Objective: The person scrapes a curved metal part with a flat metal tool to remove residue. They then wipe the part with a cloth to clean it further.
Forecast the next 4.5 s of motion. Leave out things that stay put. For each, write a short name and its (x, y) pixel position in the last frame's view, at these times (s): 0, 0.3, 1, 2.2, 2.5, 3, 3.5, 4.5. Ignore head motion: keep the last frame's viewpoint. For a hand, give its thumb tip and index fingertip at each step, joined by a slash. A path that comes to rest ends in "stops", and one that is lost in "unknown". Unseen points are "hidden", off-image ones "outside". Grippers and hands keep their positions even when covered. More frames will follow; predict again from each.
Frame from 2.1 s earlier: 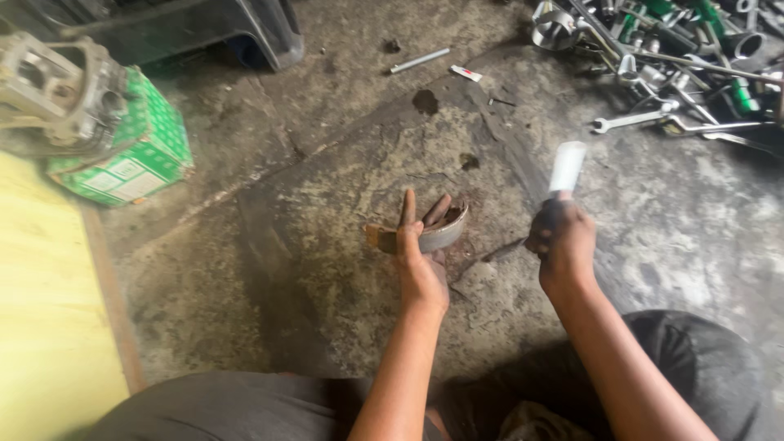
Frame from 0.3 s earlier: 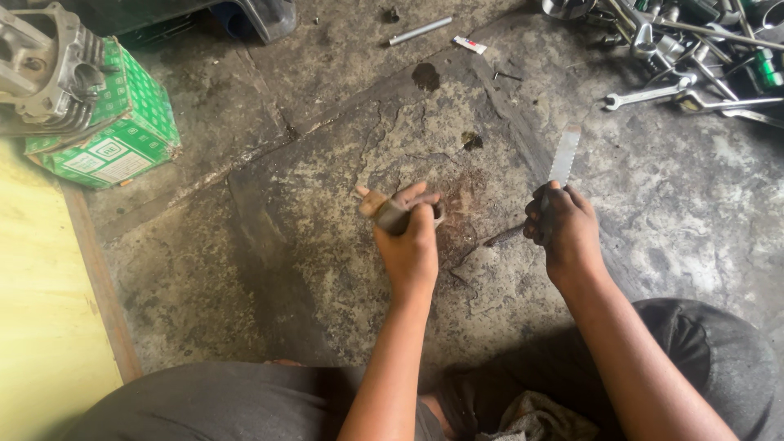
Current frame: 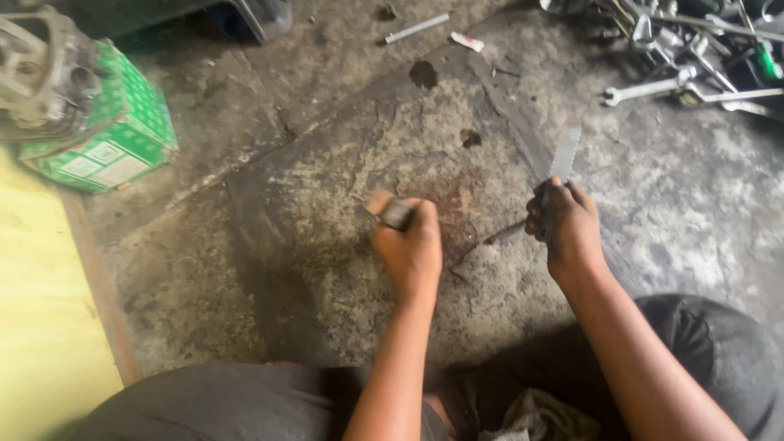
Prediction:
curved metal brake shoe: (394, 213) (400, 225) (411, 220) (403, 214) (400, 211) (404, 218) (417, 222) (414, 220)
flat metal scraper blade: (564, 160) (564, 163) (543, 152) (539, 128) (526, 158) (543, 152) hidden hidden
left hand: (427, 214)/(432, 222) (393, 208)/(399, 208) (392, 205)/(413, 189) (410, 192)/(429, 212) (421, 186)/(424, 207) (430, 198)/(435, 218) (404, 202)/(411, 210) (388, 198)/(396, 206)
right hand: (553, 179)/(541, 191) (557, 177)/(547, 194) (532, 177)/(513, 190) (541, 175)/(530, 172) (529, 182)/(525, 190) (542, 188)/(524, 202) (487, 240)/(485, 237) (527, 219)/(525, 213)

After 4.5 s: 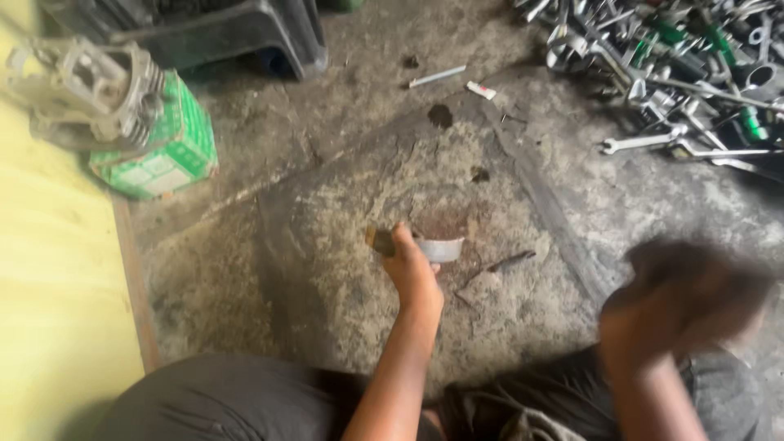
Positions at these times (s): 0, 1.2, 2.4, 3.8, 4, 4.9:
curved metal brake shoe: (421, 247) (427, 245) (441, 261) (469, 251) (472, 249) (467, 255)
flat metal scraper blade: hidden (491, 290) (585, 194) (545, 222) (536, 217) (534, 206)
left hand: (399, 225)/(405, 234) (391, 228)/(398, 230) (411, 232)/(420, 234) (479, 260)/(498, 216) (485, 264)/(509, 230) (463, 240)/(501, 247)
right hand: (524, 252)/(522, 246) (496, 281)/(517, 294) (569, 210)/(557, 220) (568, 225)/(516, 222) (558, 215)/(507, 220) (550, 211)/(518, 213)

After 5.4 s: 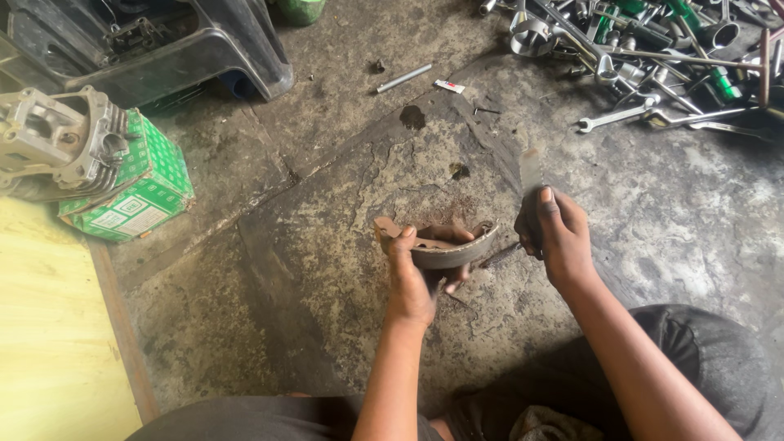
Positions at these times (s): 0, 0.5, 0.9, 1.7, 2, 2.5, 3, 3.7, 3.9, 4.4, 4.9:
curved metal brake shoe: (439, 251) (421, 251) (415, 258) (396, 251) (390, 248) (394, 254) (411, 249) (442, 232) (450, 237) (444, 242) (442, 251)
flat metal scraper blade: (532, 181) (483, 210) (531, 179) (524, 195) (470, 223) (554, 184) (538, 194) (453, 220) (469, 212) (469, 214) (486, 219)
left hand: (412, 230)/(466, 241) (391, 226)/(435, 237) (386, 238)/(423, 243) (403, 235)/(421, 247) (402, 229)/(418, 243) (402, 232)/(422, 241) (399, 236)/(429, 239) (466, 244)/(456, 224) (471, 253)/(461, 232) (469, 252)/(461, 235) (471, 263)/(468, 245)
right hand: (547, 189)/(535, 217) (509, 222)/(495, 241) (519, 214)/(501, 235) (528, 221)/(524, 218) (486, 254)/(476, 265) (525, 224)/(515, 221) (532, 204)/(519, 219) (484, 231)/(482, 255) (485, 221)/(488, 242) (491, 222)/(489, 241) (502, 233)/(501, 238)

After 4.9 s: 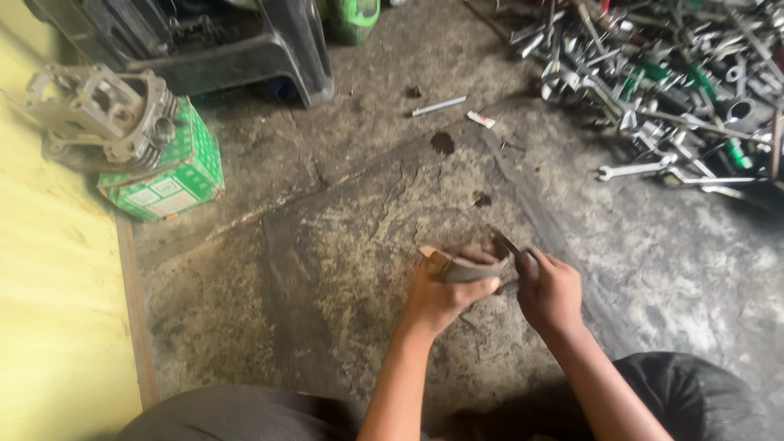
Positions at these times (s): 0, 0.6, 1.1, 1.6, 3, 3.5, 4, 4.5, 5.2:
curved metal brake shoe: (468, 267) (428, 249) (405, 254) (412, 255) (444, 253) (459, 250) (468, 262) (463, 260) (456, 259)
flat metal scraper blade: (507, 244) (496, 236) (487, 230) (517, 272) (479, 237) (491, 239) (493, 230) (489, 232) (487, 238)
left hand: (496, 282)/(493, 265) (445, 259)/(436, 243) (416, 257)/(407, 242) (421, 258)/(422, 257) (471, 249)/(456, 260) (484, 251)/(478, 248) (501, 265)/(498, 269) (490, 264)/(486, 260) (488, 263)/(481, 258)
right hand: (523, 259)/(520, 264) (504, 251)/(512, 274) (501, 247)/(500, 251) (508, 262)/(507, 257) (494, 252)/(499, 263) (501, 253)/(497, 271) (505, 251)/(505, 260) (503, 250)/(506, 265) (502, 254)/(503, 276)

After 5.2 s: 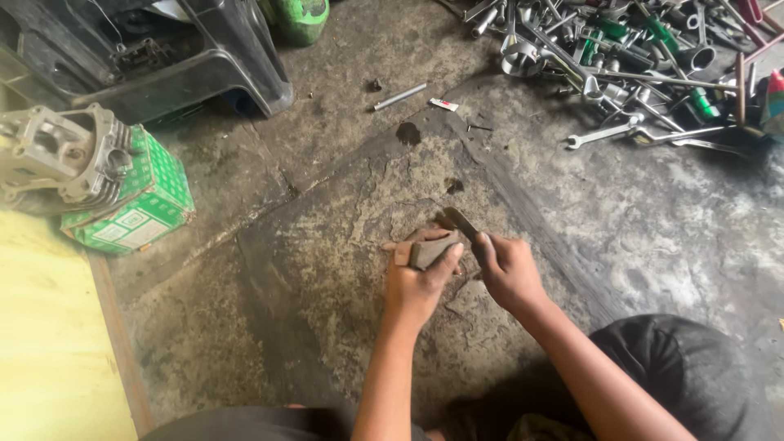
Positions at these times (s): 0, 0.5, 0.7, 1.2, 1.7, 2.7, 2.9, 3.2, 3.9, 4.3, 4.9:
curved metal brake shoe: (430, 250) (432, 248) (428, 251) (421, 244) (429, 237) (426, 263) (429, 270) (431, 274) (429, 269) (428, 275) (426, 277)
flat metal scraper blade: (462, 224) (458, 223) (453, 228) (457, 223) (522, 192) (491, 211) (454, 227) (458, 231) (445, 246) (446, 248) (455, 238)
left hand: (461, 250)/(456, 246) (463, 245)/(455, 243) (456, 241)/(453, 236) (450, 237)/(442, 229) (443, 248)/(442, 227) (374, 232)/(418, 243) (370, 234)/(427, 253) (379, 233)/(430, 244) (406, 228)/(418, 219) (410, 234)/(421, 216) (415, 234)/(427, 218)
right hand: (478, 238)/(483, 261) (474, 235)/(476, 257) (472, 234)/(474, 260) (475, 227)/(479, 248) (533, 204)/(512, 229) (507, 217)/(482, 244) (476, 233)/(459, 252) (451, 257)/(450, 257) (463, 256)/(462, 273) (459, 266)/(457, 249) (470, 267)/(465, 253)

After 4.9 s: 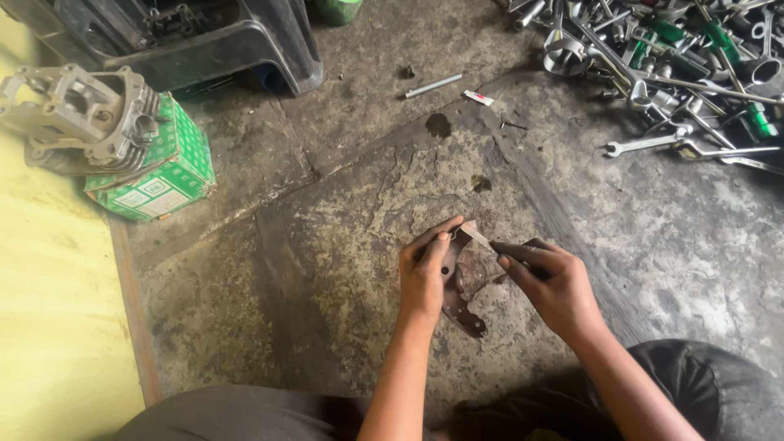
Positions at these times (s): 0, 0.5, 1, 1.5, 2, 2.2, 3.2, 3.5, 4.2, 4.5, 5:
flat metal scraper blade: (485, 243) (483, 247) (468, 277) (476, 275) (498, 256) (479, 271) (493, 264) (487, 267) (489, 238) (491, 264) (500, 252)
right hand: (499, 275)/(494, 259) (502, 276)/(501, 271) (492, 284)/(491, 277) (499, 281)/(500, 273) (505, 266)/(507, 262) (508, 281)/(508, 280) (506, 271)/(509, 277) (504, 270)/(504, 271) (507, 263)/(508, 267) (503, 264)/(505, 270) (509, 266)/(512, 265)

